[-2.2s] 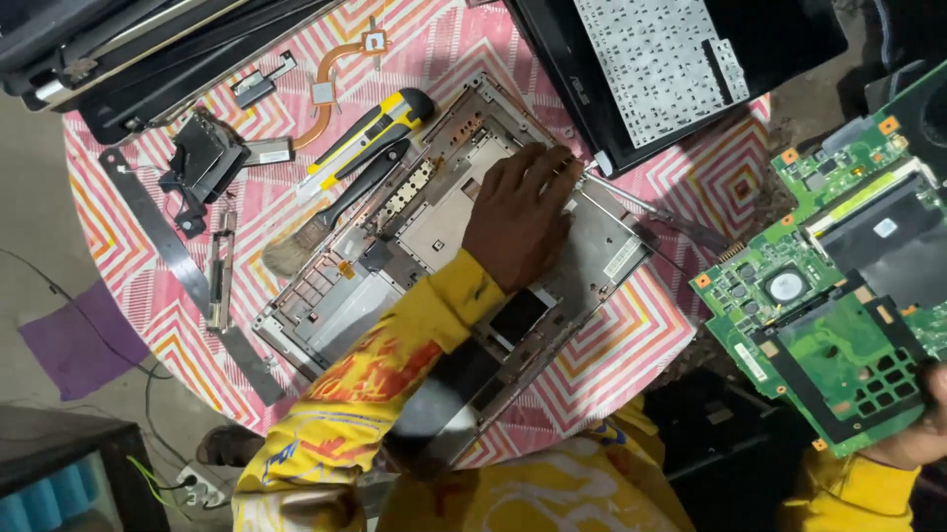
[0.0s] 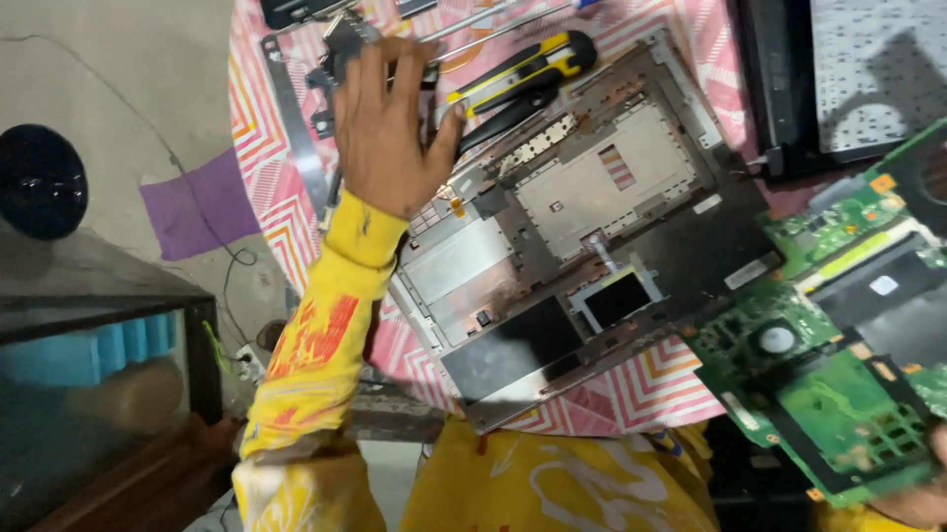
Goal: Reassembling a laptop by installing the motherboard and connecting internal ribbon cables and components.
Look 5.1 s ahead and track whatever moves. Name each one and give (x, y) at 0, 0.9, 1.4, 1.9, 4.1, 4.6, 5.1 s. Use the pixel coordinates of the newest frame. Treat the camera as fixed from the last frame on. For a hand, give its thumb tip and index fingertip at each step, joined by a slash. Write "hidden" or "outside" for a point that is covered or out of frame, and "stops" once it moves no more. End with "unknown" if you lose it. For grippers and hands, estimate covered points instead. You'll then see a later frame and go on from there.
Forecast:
green laptop motherboard: (843, 325) (603, 270) (562, 222) (554, 248) (545, 221) stops
laptop cooling fan: (349, 37) (349, 37) (349, 37) (349, 37) (357, 76) (326, 108) (326, 108)
pair of screwdrivers with clear and blue handles: (496, 21) (411, 60) stops
narrow metal hinge bracket: (334, 188) (334, 188) (334, 188) (334, 188) hidden (345, 158) (338, 182)
left hand: (458, 116)/(433, 58) (475, 299)/(469, 262) (445, 258)/(444, 227) (440, 257)/(434, 231) (346, 84)/(325, 52) (321, 221)/(304, 180) (318, 242)/(302, 205)
right hand: (922, 419)/(924, 378) (655, 366)/(663, 383) unknown

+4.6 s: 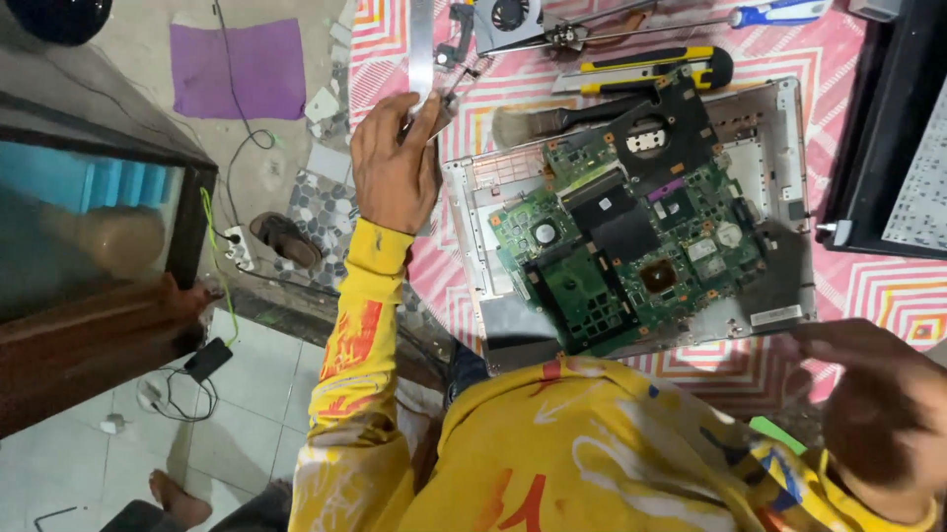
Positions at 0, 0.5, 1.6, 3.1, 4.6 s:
pair of screwdrivers with clear and blue handles: (673, 18) (673, 18) (673, 18) hidden outside
narrow metal hinge bracket: (460, 86) (441, 108) (431, 134) (501, 275) hidden
left hand: (435, 142)/(441, 93) (420, 162)/(424, 117) (420, 198)/(403, 170) (494, 293)/(502, 281) (555, 59)/(566, 21)
right hand: (801, 385)/(796, 357) (678, 346)/(675, 308) (651, 337)/(644, 301) (639, 391)/(633, 363) (641, 384)/(626, 349)

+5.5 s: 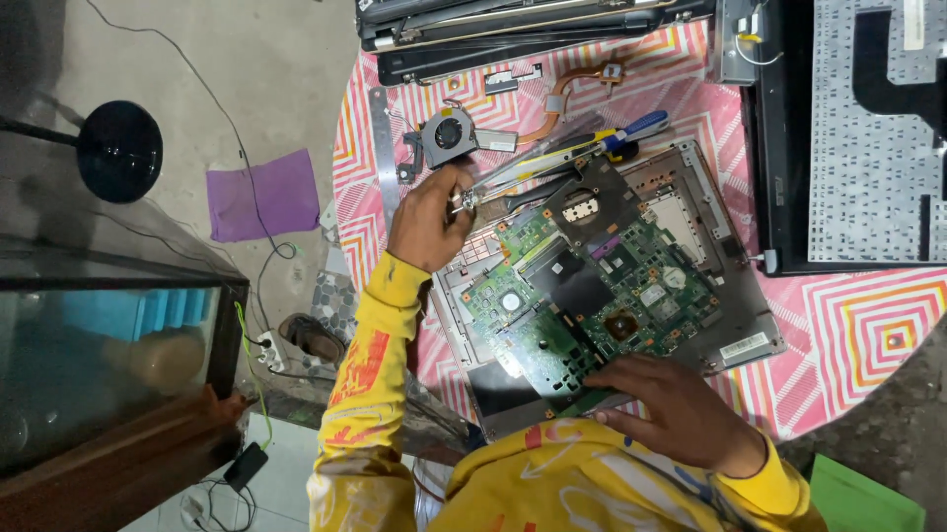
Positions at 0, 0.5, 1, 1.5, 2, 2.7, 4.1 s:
copper heat pipe with black heatsink: (553, 112) (553, 112) (537, 107) (557, 109) (541, 203) (593, 329) (596, 409)
laptop cooling fan: (447, 134) hidden hidden hidden (466, 272) (472, 281) (472, 281)
pair of screwdrivers with clear and blue handles: (562, 151) (508, 202) stops
left hand: (460, 210)/(469, 188) (472, 152)/(492, 108) (472, 141)/(497, 117) (493, 149)/(513, 127) (486, 220)/(506, 194) (511, 320)/(527, 317) (522, 448)/(509, 414)
right hand: (604, 417)/(590, 385) (602, 413)/(589, 385) (636, 407)/(620, 380) (630, 400)/(618, 375) (623, 375)/(619, 355) (703, 358)/(712, 315) (670, 426)/(678, 387)

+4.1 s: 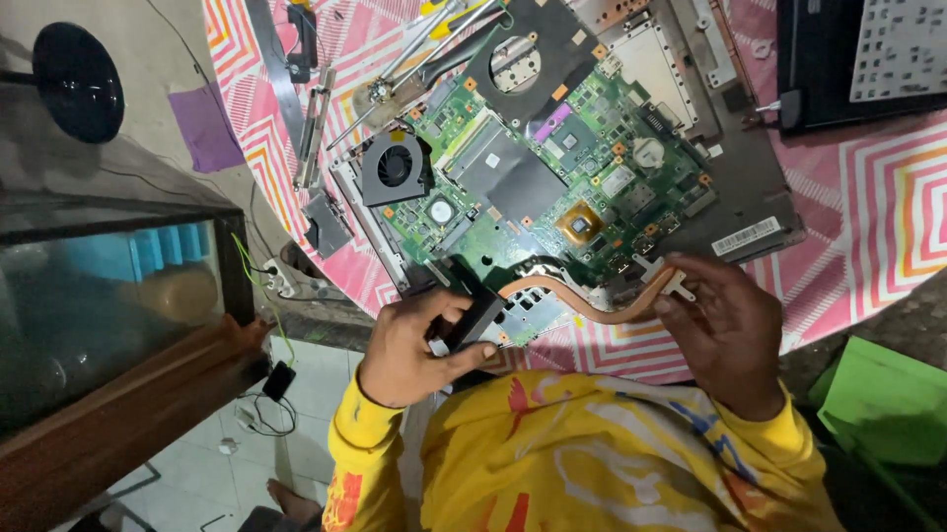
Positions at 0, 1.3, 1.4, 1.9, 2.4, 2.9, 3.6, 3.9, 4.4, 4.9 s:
copper heat pipe with black heatsink: (570, 299) (557, 281) (558, 289) (547, 315) (549, 337) (750, 336) (736, 319) (723, 313) (719, 317) (712, 322)
laptop cooling fan: (395, 167) (395, 167) (395, 167) (395, 167) (395, 167) (379, 163) (392, 160) (358, 122) (322, 2) outside
left hand: (484, 348)/(466, 313) (481, 347)/(471, 281) (480, 349)/(472, 281) (440, 320)/(437, 289) (479, 248)/(469, 222) (392, 175)/(371, 143) (398, 193)/(393, 150) (336, 140)/(332, 109) outside outside
right hand: (663, 308)/(676, 262) (644, 272)/(657, 244) (645, 277)/(661, 254) (668, 332)/(673, 285) (578, 350)/(569, 321) (819, 306)/(809, 306) (785, 289)/(749, 286) (778, 285)/(737, 278) (770, 289)/(732, 291) (764, 293)/(725, 299)

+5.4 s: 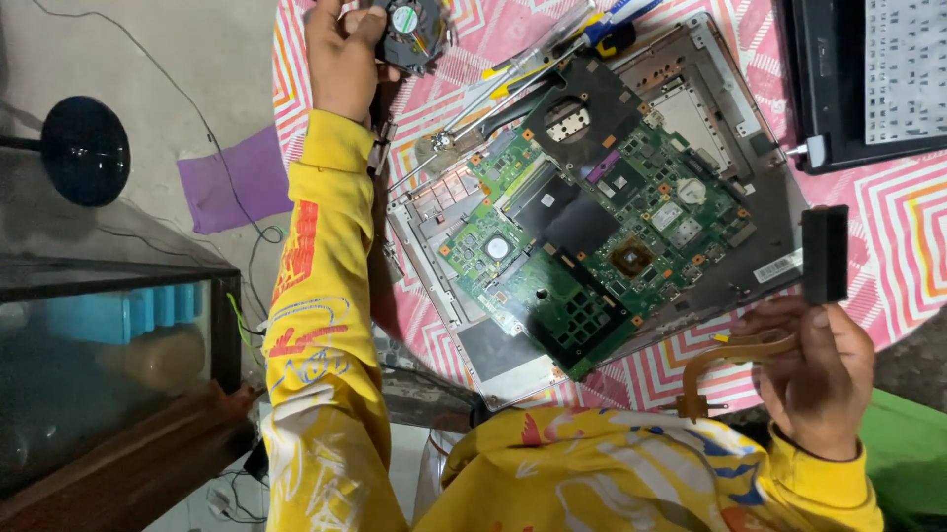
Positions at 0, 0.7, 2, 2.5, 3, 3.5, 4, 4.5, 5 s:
copper heat pipe with black heatsink: (769, 347) (746, 256) (591, 144) (608, 144) (613, 144) (619, 140) (624, 141) stops
laptop cooling fan: (407, 27) (431, 27) stops
left hand: (371, 13)/outside (496, 95)/(506, 74) (545, 67)/(536, 21) (556, 67)/(553, 22) (561, 60)/(555, 20) (562, 68)/(560, 16) (566, 73)/(572, 22) (581, 65)/(586, 27) (582, 60)/(591, 32)
right hand: (822, 311)/(780, 317) (784, 216)/(776, 238) (588, 120)/(594, 114) (630, 264)/(644, 241) (622, 261)/(639, 235) stops

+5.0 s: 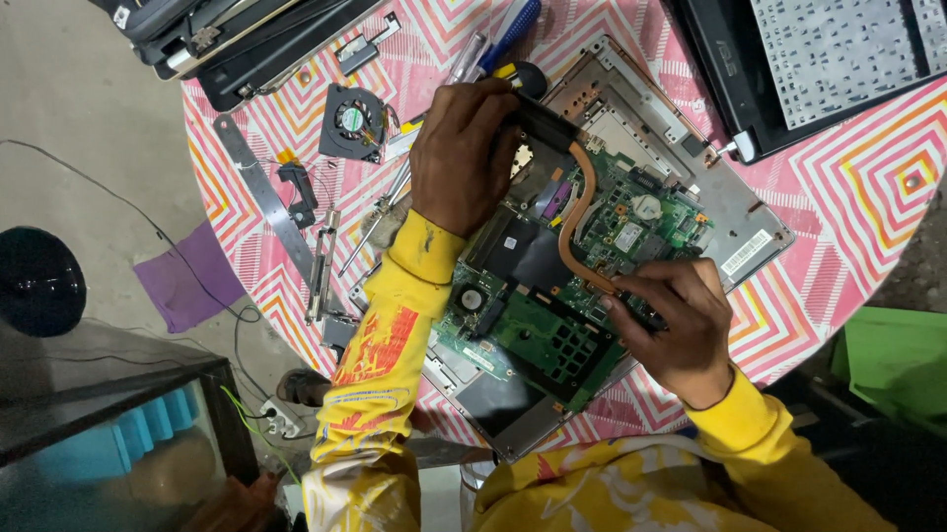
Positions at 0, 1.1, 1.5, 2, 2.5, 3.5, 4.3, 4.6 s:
copper heat pipe with black heatsink: (583, 198) (584, 203) (585, 202) (586, 201) (587, 202) (582, 204) (565, 216) (565, 216)
left hand: (515, 127)/(516, 101) (575, 171)/(588, 147) (577, 170)/(586, 140) (575, 171)/(587, 135) (583, 203)/(592, 144) (581, 197)/(587, 145) (562, 176)/(560, 128) (357, 211)/(359, 192)
right hand: (608, 300)/(621, 281) (613, 299)/(618, 283) (611, 299)/(619, 285) (615, 300)/(618, 286) (614, 300)/(617, 286) (682, 286)/(684, 285) (690, 296)/(693, 289) (689, 296)/(690, 287)

